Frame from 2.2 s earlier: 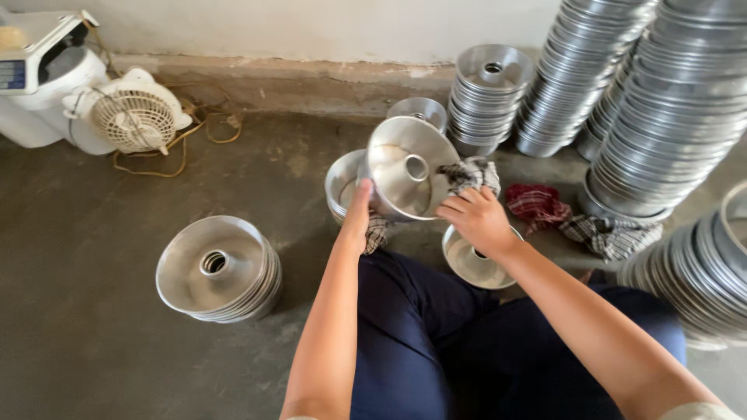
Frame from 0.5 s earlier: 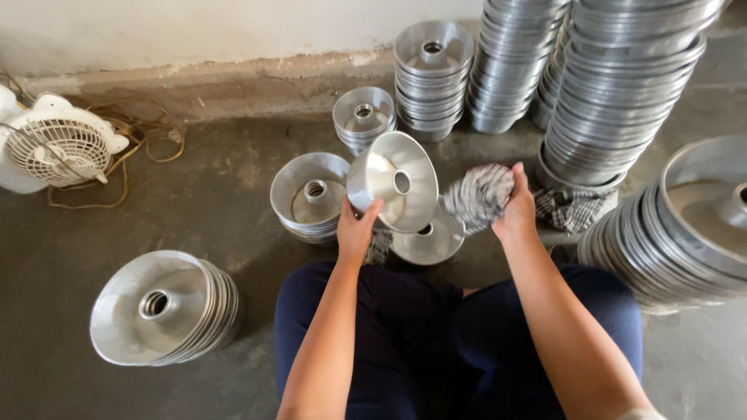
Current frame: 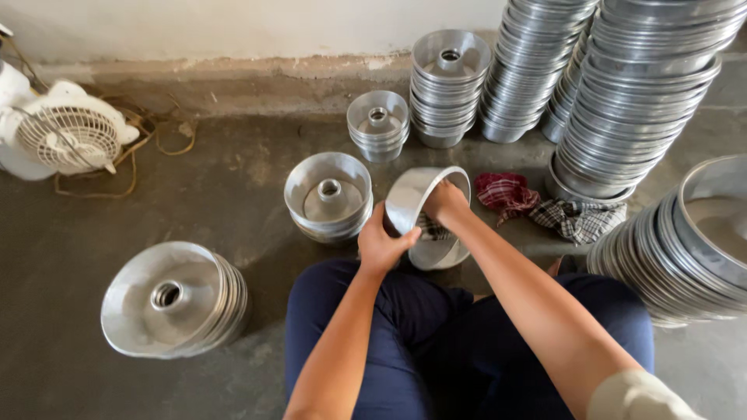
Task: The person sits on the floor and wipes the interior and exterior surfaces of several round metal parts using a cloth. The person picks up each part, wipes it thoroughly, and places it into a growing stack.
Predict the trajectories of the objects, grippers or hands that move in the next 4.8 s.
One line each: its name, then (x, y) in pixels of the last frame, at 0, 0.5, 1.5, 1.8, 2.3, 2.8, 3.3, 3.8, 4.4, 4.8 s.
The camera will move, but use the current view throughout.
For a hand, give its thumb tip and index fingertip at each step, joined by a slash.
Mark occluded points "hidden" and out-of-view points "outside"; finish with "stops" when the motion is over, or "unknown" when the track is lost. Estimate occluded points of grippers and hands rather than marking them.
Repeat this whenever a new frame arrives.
aluminium tube cake pan: (425, 202) (427, 211) (434, 204) (430, 203) (427, 199) (463, 174) (478, 192) (475, 201) (434, 208) (405, 217)
grey checkered cloth: (432, 228) (445, 239) (407, 212) (395, 221) (416, 241) (460, 221) (482, 230) (483, 230) (449, 246) (421, 268)
black and white plaid cloth: (405, 263) (405, 263) (405, 263) (405, 263) (405, 263) (368, 263) (318, 219) (353, 215) (400, 255) (373, 246)
left hand: (414, 233)/(393, 207) (421, 238)/(395, 210) (394, 216)/(387, 200) (390, 220)/(384, 202) (389, 216)/(380, 200) (359, 242)/(337, 234) (311, 218)/(333, 206) (343, 213)/(371, 208) (404, 231)/(408, 226) (370, 223)/(380, 219)
right hand: (416, 202)/(421, 195) (433, 210)/(428, 197) (409, 234)/(414, 212) (403, 237)/(395, 209) (409, 279)/(407, 230) (439, 227)/(452, 223) (453, 235)/(462, 235) (455, 235)/(464, 227) (428, 229)/(427, 223) (404, 288)/(407, 258)

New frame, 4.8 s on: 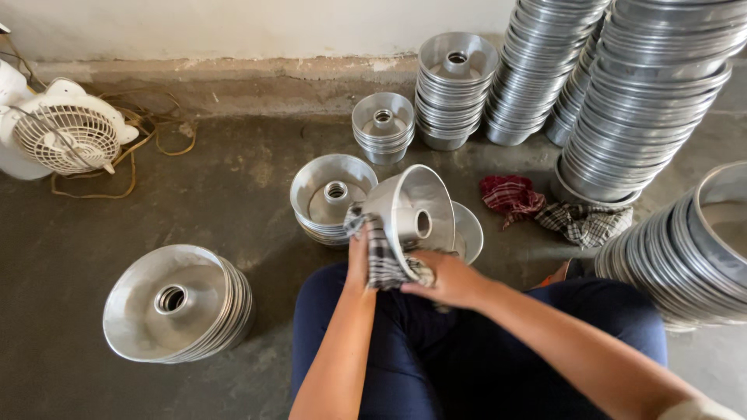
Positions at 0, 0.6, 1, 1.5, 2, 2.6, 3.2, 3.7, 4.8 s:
grey checkered cloth: (423, 271) (426, 254) (413, 258) (403, 260) (409, 262) (405, 261) (442, 245) (445, 239) (438, 259)
black and white plaid cloth: (377, 249) (377, 240) (379, 245) (369, 248) (380, 249) (371, 244) (395, 254) (404, 245) (388, 238)
left hand: (372, 224)/(382, 220) (370, 224)/(383, 219) (373, 229)/(372, 218) (359, 230)/(369, 220) (369, 229)/(379, 225) (364, 230)/(377, 226) (402, 247)/(402, 238) (409, 247)/(407, 237) (398, 248)/(390, 234)
right hand: (405, 291)/(408, 261) (409, 268)/(410, 240) (401, 283)/(398, 258) (390, 284)/(390, 258) (396, 279)/(396, 262) (392, 265)/(397, 256) (424, 208)/(417, 219) (437, 208)/(420, 225) (442, 232)/(423, 230)

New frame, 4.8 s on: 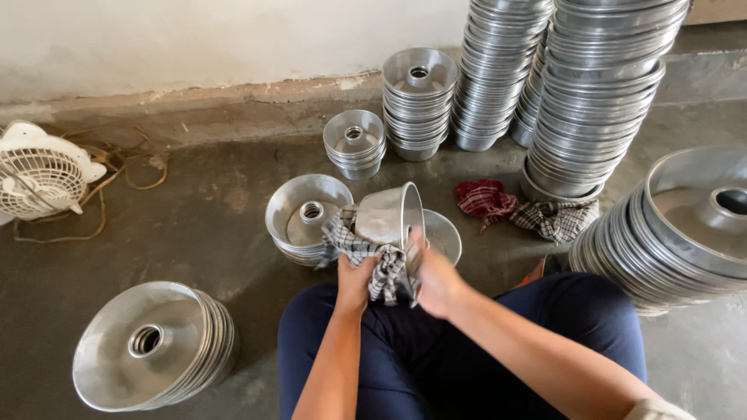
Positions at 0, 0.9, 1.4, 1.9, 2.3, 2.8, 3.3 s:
aluminium tube cake pan: (391, 222) (383, 215) (402, 235) (384, 215) (385, 218) (377, 195) (394, 218)
grey checkered cloth: (413, 266) (415, 258) (388, 245) (451, 213) (460, 194) (411, 213) (428, 232)
black and white plaid cloth: (364, 251) (363, 255) (362, 265) (332, 252) (350, 274) (361, 257) (382, 270)
left hand: (375, 260)/(367, 246) (368, 254)/(357, 239) (351, 246)/(366, 237) (324, 229)/(335, 220) (338, 216)/(355, 213) (360, 226)/(371, 232) (387, 236)/(393, 244)
right hand: (415, 240)/(397, 239) (408, 231)/(392, 238) (369, 251)/(360, 246) (429, 237)/(419, 209) (453, 195)/(456, 180) (391, 239)/(370, 222) (418, 235)/(422, 230)

